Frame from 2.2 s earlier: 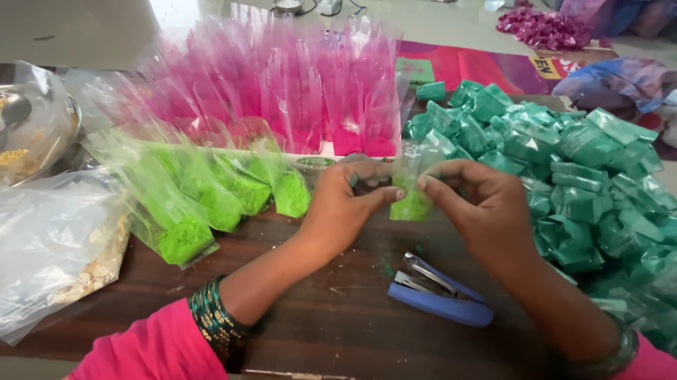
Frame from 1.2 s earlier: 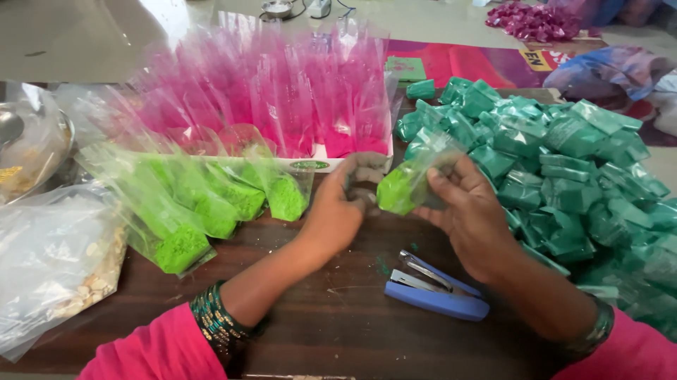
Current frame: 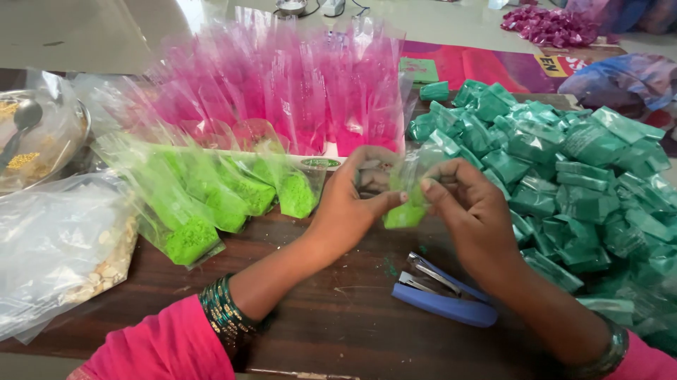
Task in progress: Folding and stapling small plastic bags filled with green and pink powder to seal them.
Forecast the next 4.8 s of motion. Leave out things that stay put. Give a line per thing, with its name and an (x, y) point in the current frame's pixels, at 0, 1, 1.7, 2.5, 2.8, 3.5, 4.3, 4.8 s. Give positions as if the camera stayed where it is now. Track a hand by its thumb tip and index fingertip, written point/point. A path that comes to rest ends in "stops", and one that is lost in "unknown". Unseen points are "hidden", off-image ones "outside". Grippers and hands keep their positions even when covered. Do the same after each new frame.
small plastic bag of green powder: (406, 205) (401, 232) (401, 224) (414, 221) (405, 220) (404, 221) (409, 213) (404, 226)
left hand: (405, 196)/(395, 165) (389, 178)/(400, 178) (393, 178)/(405, 168) (403, 180)/(412, 166) (400, 175)/(405, 168) (385, 181)/(402, 177) (383, 183)/(403, 182) (377, 175)/(391, 164)
right hand: (426, 185)/(426, 186) (438, 183)/(423, 176) (431, 187)/(422, 173) (434, 184)/(434, 161) (428, 189)/(425, 166) (429, 194)/(425, 183) (427, 194)/(422, 182) (414, 215)/(411, 204)

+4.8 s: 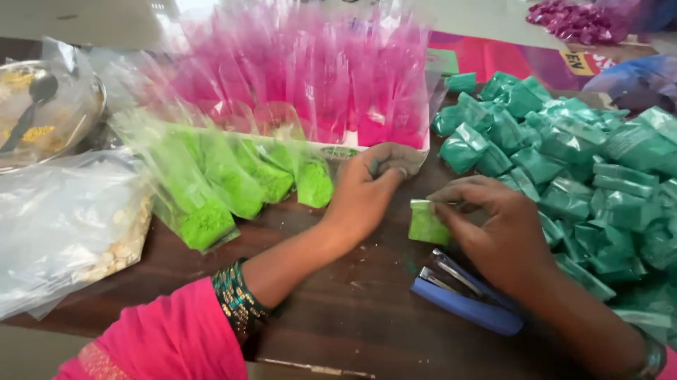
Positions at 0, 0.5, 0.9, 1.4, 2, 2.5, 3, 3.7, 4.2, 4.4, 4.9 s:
small plastic bag of green powder: (428, 223) (424, 212) (421, 221) (436, 206) (431, 216) (434, 212) (436, 208) (434, 208) (432, 210) (430, 209) (437, 210)
left hand: (401, 169)/(416, 159) (403, 174)/(418, 162) (404, 176)/(421, 164) (431, 188)/(438, 188) (415, 181)/(419, 190) (423, 186)/(430, 187) (428, 185)/(436, 183) (412, 164)/(410, 166) (413, 168)/(411, 163) (411, 170)/(421, 163) (434, 198)/(436, 189)
right hand: (439, 211)/(436, 200) (444, 203)/(448, 191) (436, 211)/(435, 201) (456, 182)/(449, 177) (454, 199)/(443, 184) (455, 196)/(444, 180) (456, 195)/(446, 185) (445, 201)/(449, 191) (445, 199)/(450, 187) (442, 200)/(449, 188) (455, 190)/(452, 181)

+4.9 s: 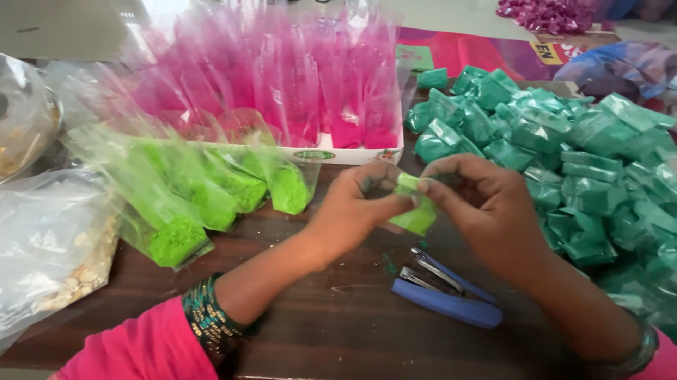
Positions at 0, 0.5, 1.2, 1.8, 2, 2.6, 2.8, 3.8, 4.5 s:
small plastic bag of green powder: (415, 210) (415, 207) (415, 204) (407, 199) (410, 201) (419, 196) (415, 200) (395, 179) (380, 188)
left hand: (411, 199)/(412, 189) (406, 197)/(409, 190) (398, 180)/(412, 179) (405, 203)/(401, 187) (411, 210)/(407, 194) (418, 199)/(419, 183) (409, 192)/(409, 183) (408, 180)/(416, 166) (388, 174)/(395, 167)
right hand: (431, 189)/(428, 180) (435, 194)/(426, 179) (446, 199)/(435, 177) (438, 209)/(425, 185) (439, 212)/(423, 185) (441, 198)/(434, 187) (436, 202)/(435, 185) (426, 197)/(416, 175) (432, 279)/(448, 222)

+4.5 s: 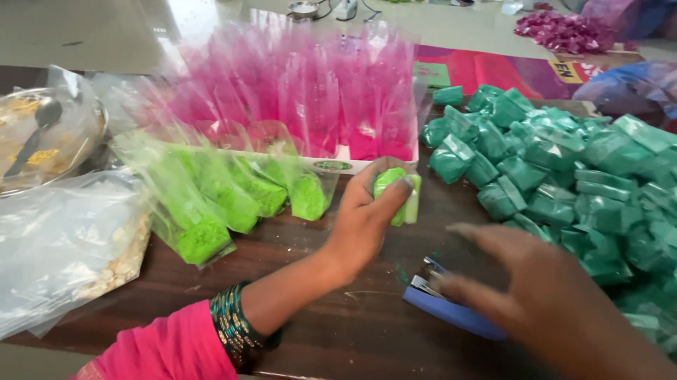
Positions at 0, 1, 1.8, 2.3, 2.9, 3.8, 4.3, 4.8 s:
small plastic bag of green powder: (398, 195) (430, 216) (444, 226) (450, 222) (397, 216) (461, 201) (464, 199) (469, 197)
blue stapler: (450, 306) (469, 267) (494, 272) (493, 272) (449, 293) (454, 295) stops
small plastic bag of green powder: (308, 194) (308, 194) (308, 194) (308, 194) (308, 194) (308, 194) (336, 186) (416, 188)
left hand: (406, 182)/(413, 176) (447, 226)/(452, 220) (459, 268)/(451, 239) (464, 240)/(463, 214) (384, 186)/(412, 190) (454, 252)/(453, 250) (406, 374)/(412, 363) (449, 233)/(421, 162)
right hand: (446, 285)/(463, 230) (453, 287)/(455, 242) (478, 288)/(481, 241) (472, 283)/(483, 241) (440, 316)/(450, 262) (470, 198)/(480, 188) (348, 171)/(353, 161) (443, 134)/(452, 133)

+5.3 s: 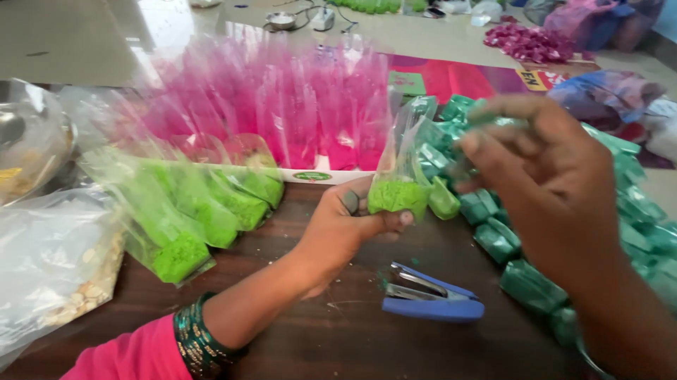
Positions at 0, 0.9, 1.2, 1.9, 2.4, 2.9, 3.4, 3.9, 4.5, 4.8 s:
small plastic bag of green powder: (399, 190) (388, 193) (391, 212) (418, 198) (417, 212) (396, 218) (413, 201) (403, 211) (382, 199) (389, 209)
left hand: (403, 219)/(410, 190) (393, 212)/(393, 189) (394, 223)/(400, 195) (384, 211)/(392, 191) (388, 229)/(395, 207) (368, 224)/(382, 213) (375, 202)/(378, 198) (400, 218)/(379, 198) (350, 175)/(352, 173) (360, 186)/(356, 184)
right hand: (475, 145)/(478, 112) (416, 228)/(415, 194) (433, 206)/(441, 160) (425, 153)/(439, 154) (411, 156)/(428, 167) (428, 225)/(428, 200) (410, 157)/(448, 150) (376, 154)/(407, 167) (390, 274)/(406, 233) (390, 253)/(404, 248)

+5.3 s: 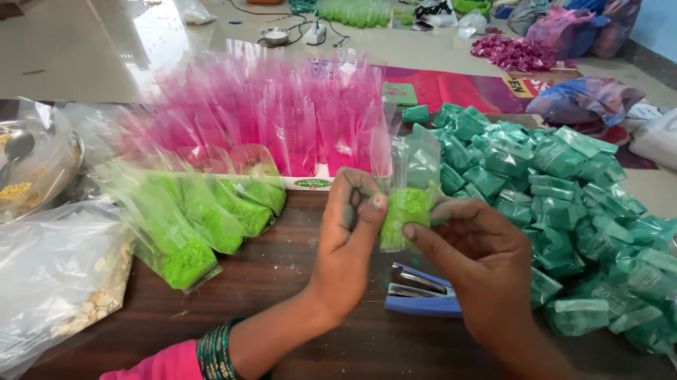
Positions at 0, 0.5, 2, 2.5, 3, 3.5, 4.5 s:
small plastic bag of green powder: (407, 211) (402, 225) (396, 205) (399, 218) (393, 228) (415, 205) (397, 218)
left hand: (382, 198)/(377, 199) (389, 200)/(381, 203) (383, 189)/(371, 191) (393, 208)/(385, 201) (392, 204)/(391, 195) (407, 217)/(400, 206) (390, 205)/(393, 201)
right hand: (418, 236)/(430, 223) (410, 220)/(415, 200) (424, 224)/(427, 195) (422, 216)/(422, 196) (427, 205)/(430, 192) (443, 186)/(449, 175) (420, 191)/(425, 181)

